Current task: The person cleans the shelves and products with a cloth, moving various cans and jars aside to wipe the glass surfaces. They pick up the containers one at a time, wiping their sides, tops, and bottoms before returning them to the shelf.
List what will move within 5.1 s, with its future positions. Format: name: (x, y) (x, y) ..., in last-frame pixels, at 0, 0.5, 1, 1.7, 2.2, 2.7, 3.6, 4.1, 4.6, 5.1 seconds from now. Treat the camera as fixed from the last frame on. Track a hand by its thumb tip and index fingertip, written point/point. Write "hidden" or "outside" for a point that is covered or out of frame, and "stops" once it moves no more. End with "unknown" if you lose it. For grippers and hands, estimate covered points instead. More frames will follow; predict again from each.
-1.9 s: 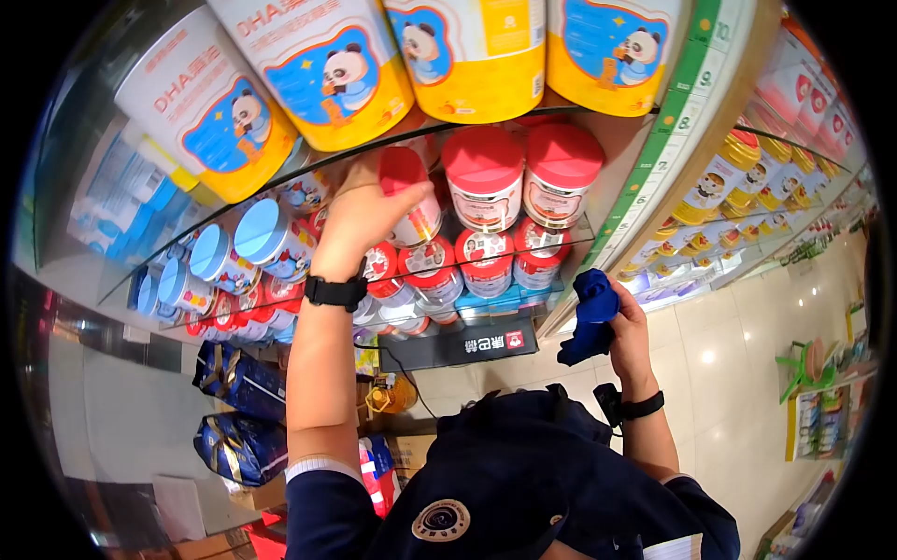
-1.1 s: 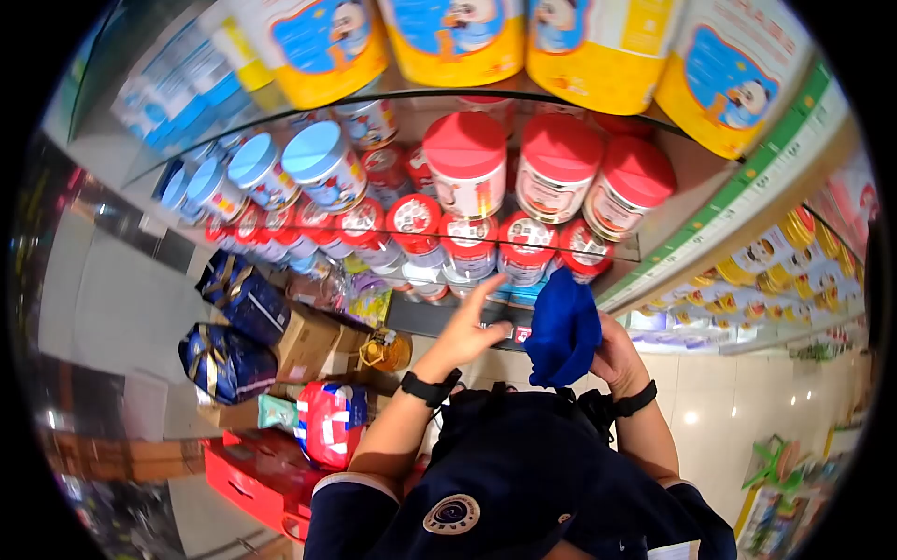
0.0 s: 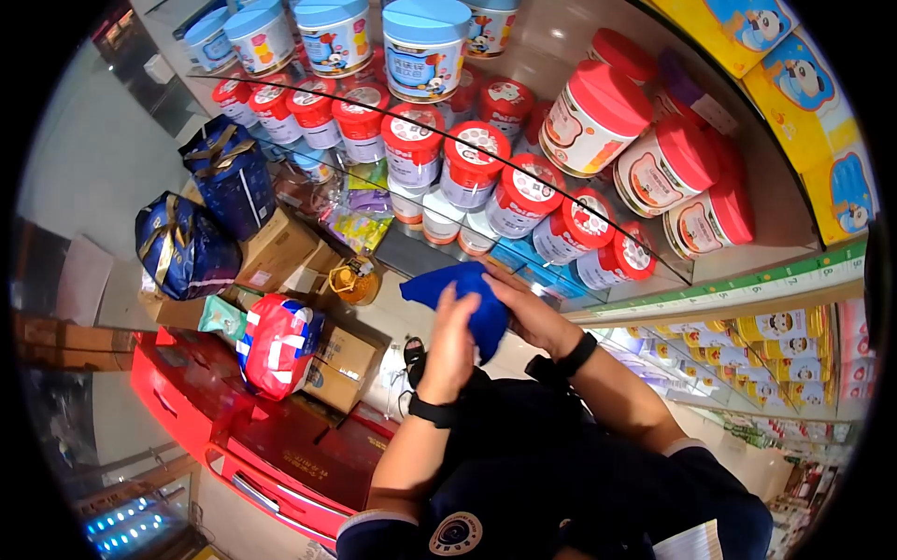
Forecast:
blue cleaning cloth: (465, 298) (529, 303) (541, 312) (574, 340) (576, 347) (585, 339) (541, 345) (504, 328) (530, 308) (497, 319)
red and white PoiPoi can: (575, 227) (575, 227) (575, 227) (589, 227) (601, 225) (557, 298) (434, 251) (426, 213) (417, 174) (432, 177)
left hand: (469, 293)/(465, 275) (525, 310)/(510, 283) (543, 205)/(531, 147) (590, 252)/(601, 198) (610, 241)/(618, 193) (551, 315)/(568, 233) (462, 345)/(410, 204) (338, 302)/(286, 197) (357, 200)/(369, 113) (388, 177)/(383, 93)
right hand: (488, 279)/(474, 265) (542, 293)/(531, 272) (574, 282)/(555, 282) (597, 321)/(587, 308) (599, 328)/(586, 319) (609, 307)/(584, 285) (569, 281)/(517, 257) (537, 291)/(498, 272) (558, 283)/(528, 230) (499, 295)/(521, 219)

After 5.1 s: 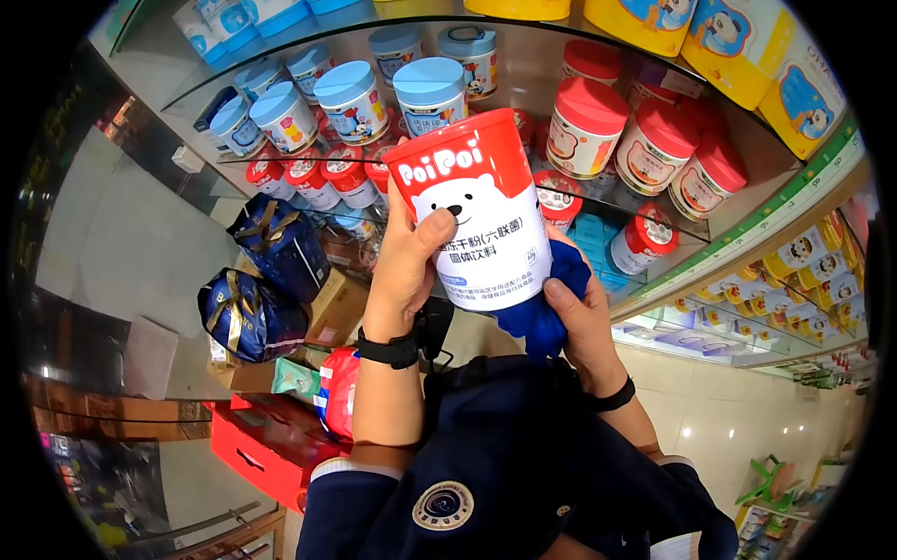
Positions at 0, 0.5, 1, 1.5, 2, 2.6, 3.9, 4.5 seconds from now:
blue cleaning cloth: (547, 301) (552, 303) (543, 291) (548, 278) (551, 269) (530, 281) (587, 267) (515, 239)
red and white PoiPoi can: (474, 210) (495, 203) (484, 194) (483, 187) (481, 184) (466, 192) (460, 227) (480, 315)
left hand: (452, 215)/(422, 155) (473, 185)/(459, 151) (453, 177)/(448, 148) (453, 175)/(435, 141) (475, 192)/(432, 150) (436, 195)/(426, 159) (451, 250)/(437, 188) (495, 328)/(492, 231)
right hand: (543, 281)/(546, 225) (552, 279)/(562, 230) (535, 269)/(550, 220) (529, 267)/(549, 217) (521, 279)/(552, 221) (501, 304)/(522, 244) (631, 251)/(606, 233) (531, 339)/(492, 269)

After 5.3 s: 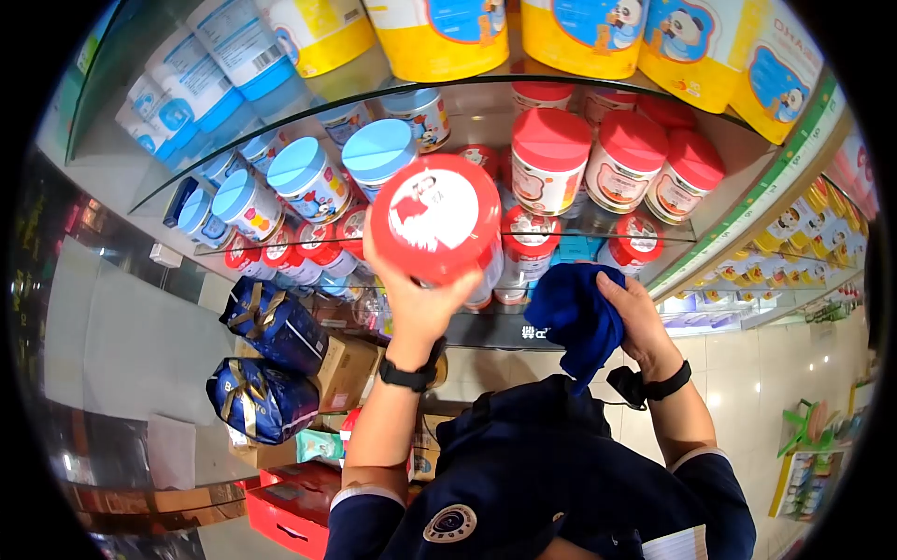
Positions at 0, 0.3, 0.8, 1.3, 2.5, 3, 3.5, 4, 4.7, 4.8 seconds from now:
blue cleaning cloth: (575, 316) (604, 332) (611, 332) (599, 315) (574, 350) (536, 306) (515, 292) (553, 329) (561, 278) (504, 368)
red and white PoiPoi can: (437, 224) (456, 174) (464, 159) stops
red and white PoiPoi can: (531, 241) (531, 241) (531, 241) (528, 246) (527, 294) (511, 345) (505, 330) (259, 241) (250, 250) (290, 248)
left hand: (477, 272)/(376, 211) (503, 195)/(401, 162) (510, 174)/(414, 147) (536, 280)/(499, 251) (551, 330)/(490, 270) (537, 372)/(502, 296) (525, 357)/(480, 286) (151, 250)/(202, 195) (185, 288)/(261, 217) (184, 301)/(276, 218)
right hand: (601, 272)/(579, 268) (629, 291)/(607, 282) (639, 299)/(617, 290) (591, 283)/(597, 251) (575, 336)/(565, 276) (533, 352)/(496, 298) (596, 329)/(573, 289) (577, 298)/(558, 257) (468, 410)/(525, 305) (446, 484)/(469, 490)

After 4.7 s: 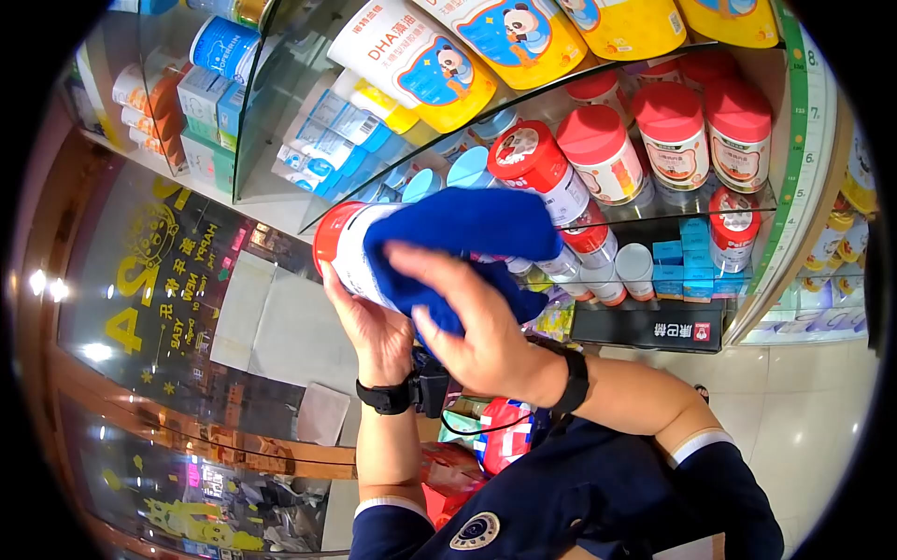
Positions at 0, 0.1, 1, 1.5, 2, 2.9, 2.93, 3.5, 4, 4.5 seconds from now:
blue cleaning cloth: (462, 245) (443, 299) (531, 248) (481, 258) (587, 326) (608, 342) (605, 342) (625, 335) (685, 339) (766, 365)
red and white PoiPoi can: (359, 249) (374, 246) (386, 276) (389, 264) (433, 263) (442, 219) (441, 220) (449, 217) stops
left hand: (320, 266)/(365, 232) (316, 268)/(366, 232) (330, 285)/(368, 249) (339, 278)/(372, 239) (436, 275)/(382, 272) (464, 211)/(411, 223) (463, 209)/(411, 222) (478, 228)/(414, 233) (656, 308)/(639, 266) (743, 248)/(711, 191)
right hand: (416, 316)/(398, 255) (420, 374)/(379, 336) (507, 277)/(498, 236) (461, 301)/(436, 266) (587, 313)/(574, 293) (615, 332)/(604, 310) (615, 332)/(604, 311) (631, 322)/(621, 302) (697, 324)/(690, 302) (779, 365)/(780, 339)

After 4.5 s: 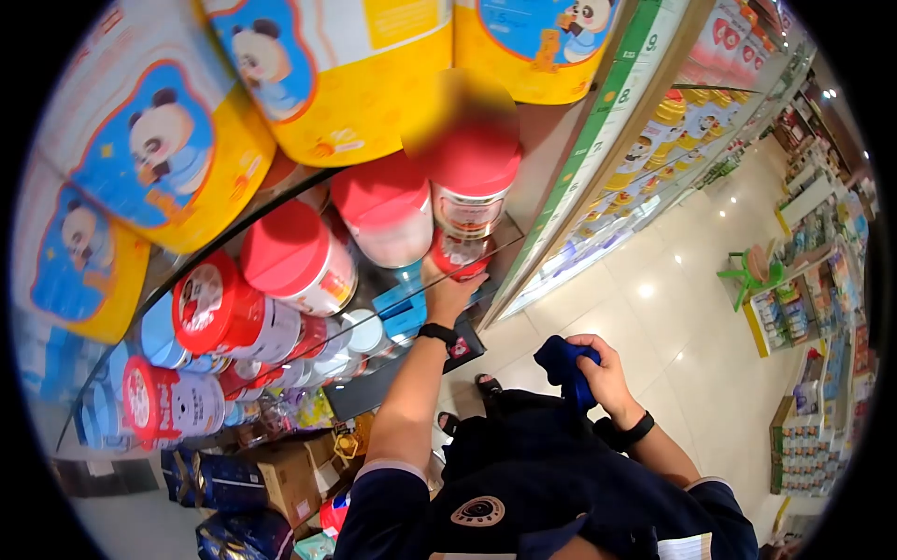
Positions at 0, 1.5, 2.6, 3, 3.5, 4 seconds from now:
blue cleaning cloth: (566, 368) (387, 455) (367, 474) (319, 510) (243, 548) (271, 530)
red and white PoiPoi can: (461, 255) (322, 438) (183, 548) outside outside (211, 529)
left hand: (483, 277)/(431, 237) (358, 468)/(263, 453) outside/(147, 547) unknown
right hand: (579, 361)/(568, 341) (401, 473)/(361, 407) (342, 437)/(322, 463) (291, 478)/(272, 495) outside/(185, 508) outside

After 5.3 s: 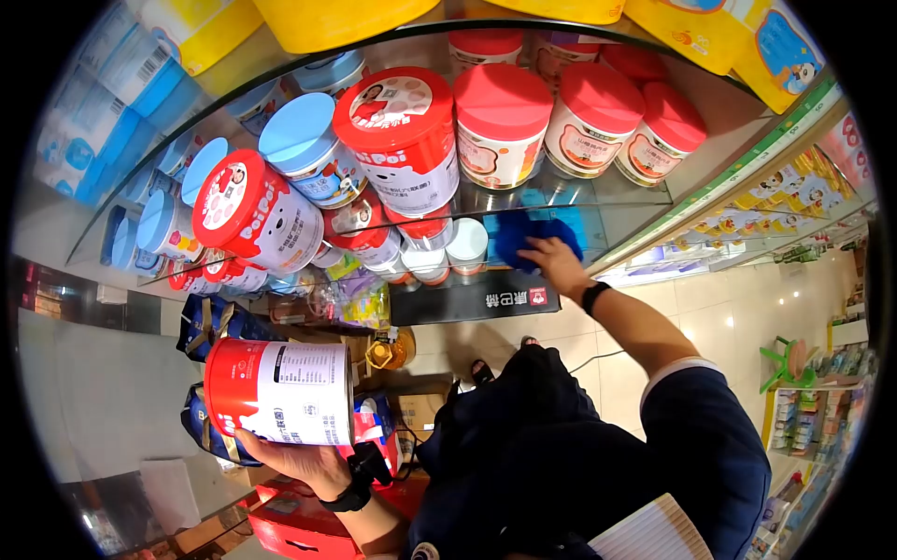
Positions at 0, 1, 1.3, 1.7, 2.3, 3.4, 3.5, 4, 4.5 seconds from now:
blue cleaning cloth: (533, 239) (576, 242) (588, 239) (623, 312) (670, 333) (607, 308) (603, 310) (618, 323) (598, 319)
red and white PoiPoi can: (280, 392) (368, 358) (430, 343) (521, 269) (593, 199) (588, 205) stops
red and white PoiPoi can: (423, 225) (423, 225) (423, 225) (423, 225) (423, 225) (421, 227) (421, 224) (423, 223) (454, 236)
left hand: (233, 432)/(242, 384) (348, 387)/(284, 350) (423, 370)/(363, 328) (539, 294)/(486, 250) (610, 216)/(580, 183) (446, 233)/(382, 227) (450, 224)/(383, 219) (451, 196)/(400, 196) (479, 255)/(407, 230)
right hand: (542, 266)/(523, 251) (563, 219)/(579, 200) (579, 254)/(586, 232) (635, 306)/(639, 287) (686, 327)/(683, 311) (623, 292)/(615, 279) (619, 295)/(611, 282) (633, 307)/(625, 297) (609, 304)/(602, 292)

